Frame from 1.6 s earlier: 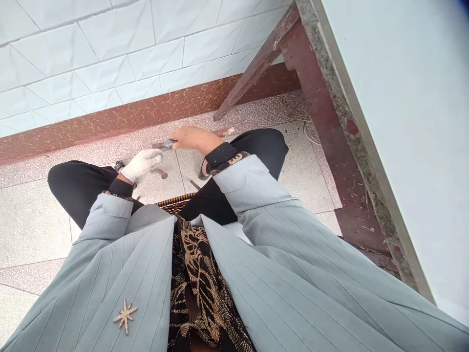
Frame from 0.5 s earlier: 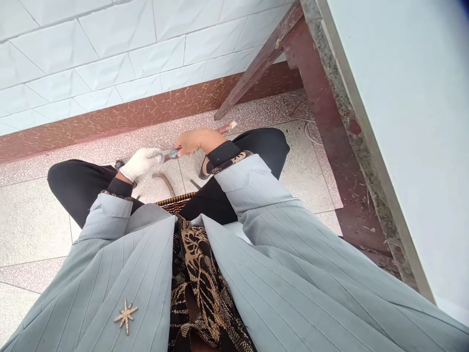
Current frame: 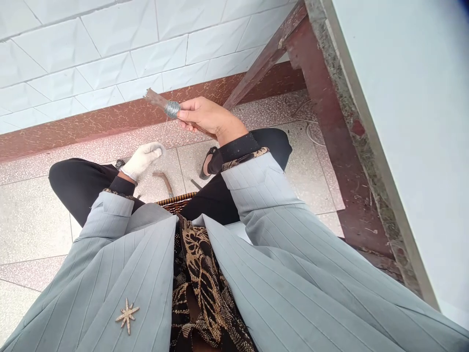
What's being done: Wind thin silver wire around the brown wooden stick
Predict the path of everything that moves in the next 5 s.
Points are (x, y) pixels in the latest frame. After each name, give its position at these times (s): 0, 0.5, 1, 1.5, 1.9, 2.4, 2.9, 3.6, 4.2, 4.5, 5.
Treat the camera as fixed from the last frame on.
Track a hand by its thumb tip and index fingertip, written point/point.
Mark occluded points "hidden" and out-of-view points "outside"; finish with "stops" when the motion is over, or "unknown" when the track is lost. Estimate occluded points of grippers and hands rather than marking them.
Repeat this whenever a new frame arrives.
brown wooden stick: (185, 117) (197, 139) (183, 130) (196, 132) (185, 150) (190, 126) (191, 128) (193, 131) (186, 150) (186, 114) (197, 143)
coil of thin silver wire: (157, 150) (161, 157) (154, 148) (157, 154) (157, 153) (158, 153) (157, 157) (158, 155) (157, 154) (155, 151) (161, 158)
left hand: (164, 152)/(162, 156) (166, 161)/(165, 164) (161, 147)/(162, 151) (163, 156)/(162, 160) (162, 154)/(161, 155) (163, 155)/(162, 160) (160, 158)/(161, 161) (167, 157)/(163, 162) (164, 155)/(163, 157) (164, 150)/(161, 156) (165, 160)/(163, 164)
right hand: (168, 115)/(174, 124) (178, 149)/(181, 148) (171, 135)/(175, 138) (177, 136)/(178, 137) (173, 163)/(181, 162) (174, 128)/(179, 130) unknown

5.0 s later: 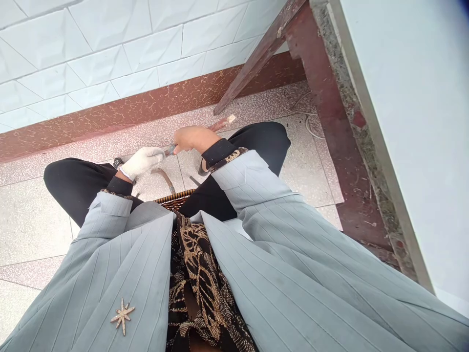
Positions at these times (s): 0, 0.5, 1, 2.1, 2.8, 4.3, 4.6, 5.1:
brown wooden stick: (195, 139) (183, 106) (195, 131) (191, 134) (181, 119) (200, 131) (190, 147) (189, 130)
coil of thin silver wire: (158, 155) (151, 147) (154, 149) (157, 154) (157, 151) (157, 153) (153, 148) (162, 156)
left hand: (162, 157)/(161, 161) (160, 145)/(157, 152) (160, 150)/(158, 156) (162, 157)/(158, 161) (163, 152)/(161, 156) (161, 155)/(162, 158) (157, 151)/(159, 153) (167, 157)/(166, 162)
right hand: (174, 155)/(181, 152) (168, 102)/(174, 115) (171, 140)/(179, 139) (169, 144)/(177, 146) (163, 117)/(176, 124) (178, 143)/(187, 143) (177, 161)/(186, 159) (172, 137)/(179, 141)

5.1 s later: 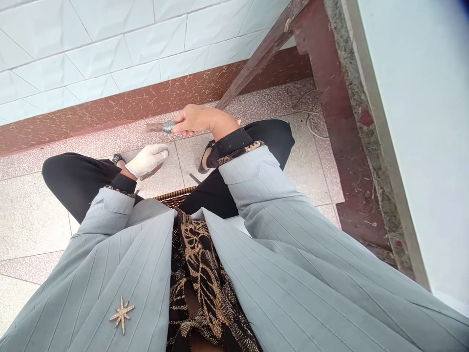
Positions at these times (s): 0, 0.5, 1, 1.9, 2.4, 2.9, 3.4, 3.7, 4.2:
brown wooden stick: (191, 126) (191, 144) (187, 112) (182, 116) (196, 126) (183, 144) (188, 116) (197, 132) (183, 110)
coil of thin silver wire: (163, 153) (160, 153) (160, 148) (155, 145) (161, 151) (153, 144) (159, 147) (152, 144) (153, 144)
left hand: (167, 154)/(166, 159) (163, 155)/(162, 160) (168, 152)/(164, 154) (164, 144)/(160, 150) (166, 154)/(163, 157) (159, 145)/(157, 146) (164, 150)/(163, 154) (158, 147)/(157, 151) (160, 145)/(159, 149)
right hand: (172, 133)/(180, 137) (176, 160)/(183, 159) (172, 111)/(182, 117) (166, 116)/(176, 122) (172, 135)/(178, 132) (170, 154)/(180, 154) (171, 113)/(176, 122) (173, 143)/(182, 145) (168, 108)/(179, 117)

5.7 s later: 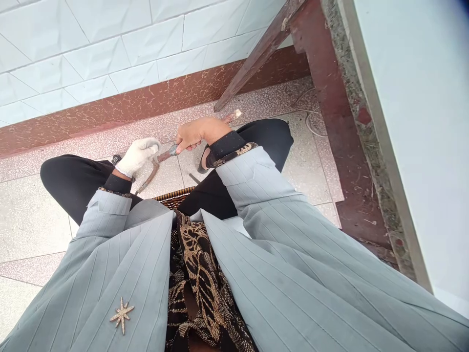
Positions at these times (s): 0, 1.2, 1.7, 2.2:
brown wooden stick: (198, 137) (189, 145) (186, 116) (192, 142)
right hand: (178, 153)/(188, 152) (173, 158)/(182, 155) (169, 116)/(177, 122) (175, 157)/(184, 156)

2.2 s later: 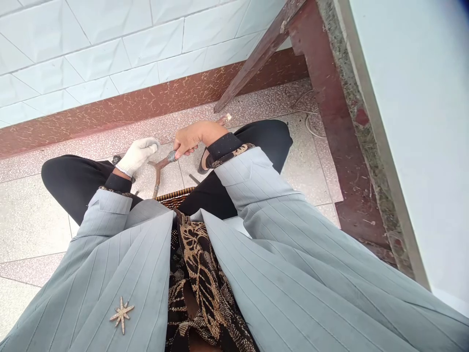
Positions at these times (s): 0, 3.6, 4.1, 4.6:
brown wooden stick: (192, 143) (158, 129) (167, 121) (178, 110)
coil of thin silver wire: (152, 147) (137, 127) (151, 130) hidden
left hand: (158, 149)/(158, 150) (137, 106)/(141, 126) (154, 130)/(154, 137) unknown
right hand: (175, 158)/(185, 156) (148, 130)/(140, 119) unknown

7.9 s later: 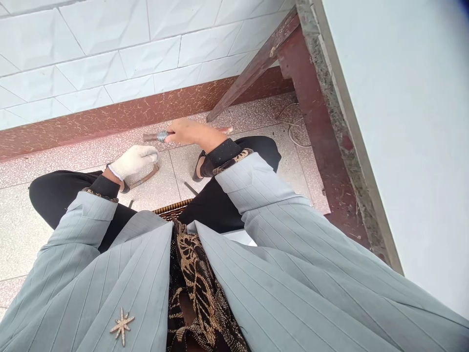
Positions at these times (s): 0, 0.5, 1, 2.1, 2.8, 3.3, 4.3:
brown wooden stick: (187, 134) (179, 125) (189, 143) (182, 151) (185, 127) (178, 117) (174, 144)
coil of thin silver wire: (152, 155) (148, 145) (151, 155) (145, 149) (150, 151) (144, 143) (142, 146)
left hand: (155, 156)/(154, 161) (153, 148)/(153, 153) (154, 156)/(154, 161) (147, 153)/(146, 157) (154, 154)/(153, 159) (149, 144)/(150, 151) (151, 147)/(151, 152)
right hand: (168, 142)/(172, 144) (161, 130)/(171, 135) (170, 156)/(177, 156) (168, 164)/(175, 164) (168, 132)/(175, 135) (163, 123)/(169, 129) (164, 151)/(172, 152)

